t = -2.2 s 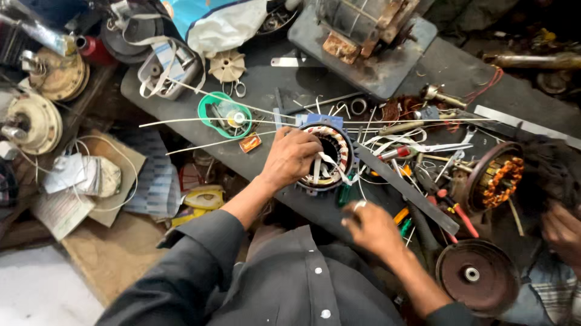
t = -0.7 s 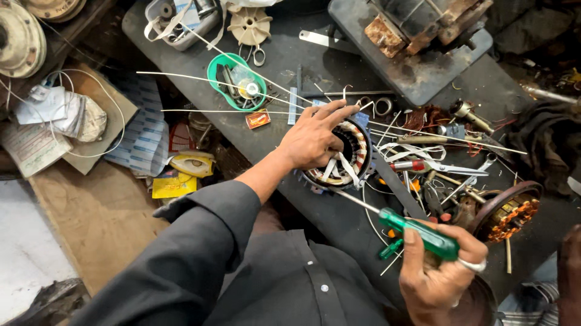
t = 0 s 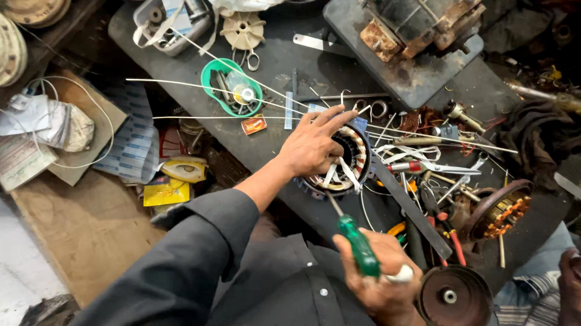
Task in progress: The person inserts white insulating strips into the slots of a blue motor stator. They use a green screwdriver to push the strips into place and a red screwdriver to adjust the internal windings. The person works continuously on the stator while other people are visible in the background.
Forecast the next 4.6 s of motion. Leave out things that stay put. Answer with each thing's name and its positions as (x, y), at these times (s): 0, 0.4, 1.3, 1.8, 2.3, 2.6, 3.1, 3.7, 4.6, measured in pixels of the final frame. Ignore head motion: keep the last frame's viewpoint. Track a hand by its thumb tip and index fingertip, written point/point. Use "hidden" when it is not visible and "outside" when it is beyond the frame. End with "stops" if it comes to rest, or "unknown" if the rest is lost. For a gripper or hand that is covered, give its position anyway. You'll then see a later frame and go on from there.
green-handled screwdriver: (351, 234) (380, 217) (414, 221) (376, 201) (394, 205) (386, 201) (384, 212) (375, 223) (440, 243)
left hand: (332, 163)/(338, 160) (333, 163)/(336, 159) (333, 164)/(337, 159) (333, 161)/(336, 157) (331, 160)/(334, 158) (332, 164)/(336, 159) (331, 162)/(336, 159) (332, 159)/(335, 155) (339, 158)/(345, 151)
right hand: (337, 242)/(367, 245) (382, 217)/(400, 221) (418, 225)/(428, 215) (373, 204)/(383, 200) (406, 214)/(402, 202) (401, 216)/(396, 209) (396, 219)/(391, 212) (379, 226)/(382, 218) (473, 255)/(462, 251)

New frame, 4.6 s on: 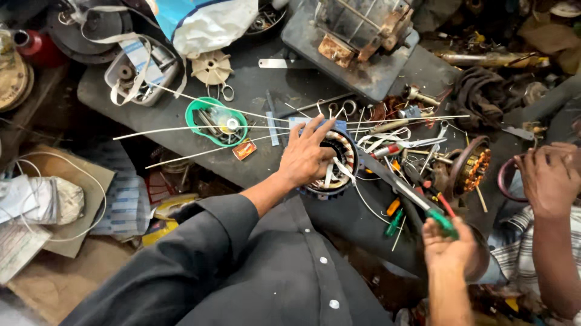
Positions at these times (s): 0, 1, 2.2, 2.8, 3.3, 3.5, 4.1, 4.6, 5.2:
green-handled screwdriver: (431, 213) (394, 164) stops
blue motor stator: (327, 161) (336, 153) (338, 153) (332, 164) (329, 163) (329, 161) (320, 156) stops
long steel ruler: (397, 183) (397, 183) (427, 130) (415, 149) stops
white binding tape: (339, 169) (343, 180) (343, 186) (354, 195) (345, 183) (344, 177) (382, 188) (359, 200) (374, 213)
left hand: (329, 165)/(333, 157) (330, 193)/(332, 173) (328, 192)/(337, 188) (325, 209)/(333, 205) (324, 207)/(329, 202) (323, 208)/(328, 204) (311, 200)/(317, 197) (317, 193)/(327, 189) (321, 196)/(331, 193)
right hand: (459, 215)/(449, 215) (335, 185)/(338, 181) (401, 161)/(408, 144) (367, 152)/(362, 143) (381, 132)/(371, 128) (368, 135)/(360, 132) (436, 162)/(436, 154) (383, 176)/(378, 172) (425, 178)/(415, 173)

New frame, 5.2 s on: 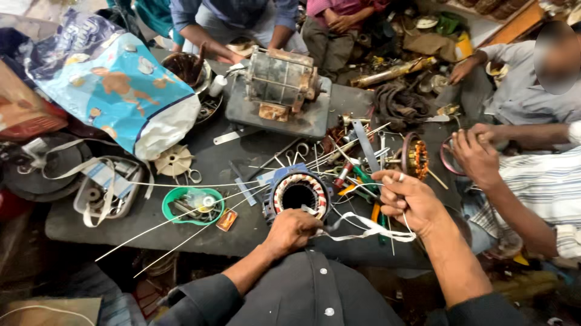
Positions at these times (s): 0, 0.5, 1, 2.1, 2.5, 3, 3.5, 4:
blue motor stator: (299, 197) (289, 192) (290, 202) (309, 203) (310, 199) (317, 205) (303, 212) (309, 216)
white binding tape: (363, 227) (319, 225) (351, 220) (330, 219) (334, 217) (339, 228) (320, 220) (319, 220)
left hand: (314, 233)/(321, 226) (305, 224)/(312, 219) (304, 234)/(312, 229) (329, 240)/(333, 235) (327, 236)/(333, 227) (332, 237)/(336, 229) (320, 255)/(326, 247) (325, 255)/(327, 247)
right hand: (388, 181)/(378, 180) (329, 200)/(325, 198) (382, 185)/(375, 186) (327, 210)/(324, 209) (341, 216)/(337, 212) (358, 238)/(349, 230) (342, 211)/(336, 205) (332, 216)/(324, 208)

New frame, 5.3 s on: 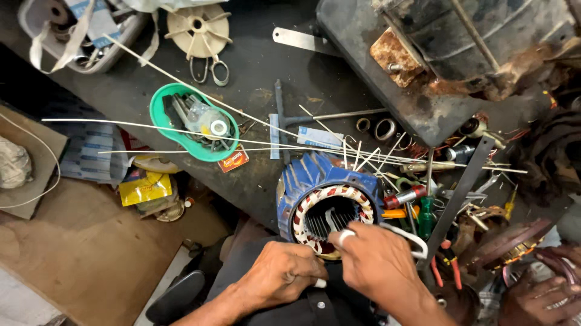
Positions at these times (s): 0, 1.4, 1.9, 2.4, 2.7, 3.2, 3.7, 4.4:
blue motor stator: (330, 210) (340, 221) (337, 224) (340, 239) (345, 246) (339, 228) (339, 222) (341, 228)
white binding tape: (399, 237) (374, 259) (356, 275) (347, 282) (341, 291) (347, 275) (322, 254) (313, 262)
left hand: (314, 279)/(323, 277) (320, 284)/(325, 276) (321, 272)/(319, 263) (318, 255)/(321, 248) (321, 257)/(323, 250) (326, 270)/(341, 267) (325, 240)/(337, 238) (318, 232)/(336, 220)
right hand: (346, 249)/(337, 238) (344, 226)/(335, 225) (346, 226)/(330, 227) (344, 270)/(334, 268) (363, 286)/(346, 290) (351, 223)/(347, 219) (350, 229)/(334, 214) (354, 287)/(331, 283)

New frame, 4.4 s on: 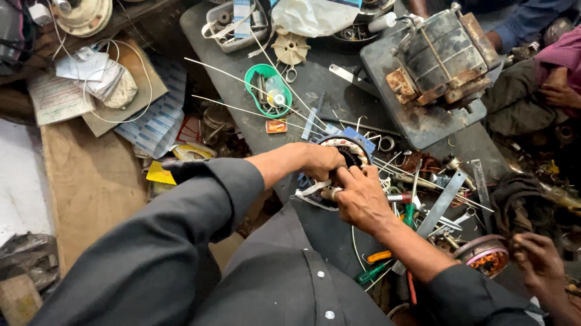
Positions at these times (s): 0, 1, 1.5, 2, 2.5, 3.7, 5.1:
blue motor stator: (340, 166) (344, 153) (341, 160) (340, 157) (342, 159) (349, 162) (347, 152)
white binding tape: (312, 191) (320, 179) (321, 187) (322, 181) (329, 175) (339, 163) (397, 237)
left hand: (321, 177)/(336, 178) (327, 170)/(335, 166) (331, 176)/(338, 175) (329, 170)/(336, 173) (331, 169)/(334, 170) (343, 174)/(354, 178) (347, 167)/(343, 163)
right hand: (340, 199)/(324, 195) (335, 198)/(328, 188) (337, 207)/(333, 200) (340, 201)/(330, 191) (348, 200)/(378, 182) (348, 187)/(350, 190) outside

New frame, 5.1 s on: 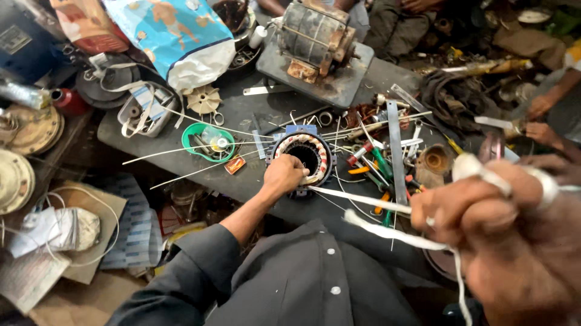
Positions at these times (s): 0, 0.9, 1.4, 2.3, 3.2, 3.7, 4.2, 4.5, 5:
white binding tape: (372, 203) (325, 203) (313, 196) (321, 197) (318, 204) (317, 203) (328, 217) stops
thin twisted wire: hidden hidden hidden hidden (323, 220) (322, 218) (302, 214) (297, 229) (281, 234)
left hand: (307, 173)/(302, 171) (306, 182)/(299, 163) (300, 193)/(290, 177) (301, 190)/(305, 185) (319, 224)/(321, 219) (325, 222)/(327, 217) (333, 230)/(338, 230) (316, 297)/(313, 301) outside
right hand: (497, 227)/(458, 229) (307, 192)/(296, 160) (309, 178)/(299, 146) (332, 217)/(336, 197) (337, 224)/(336, 211) (338, 220)/(332, 217) (347, 227)/(337, 201) (351, 210)/(343, 200) (329, 204)/(322, 196)

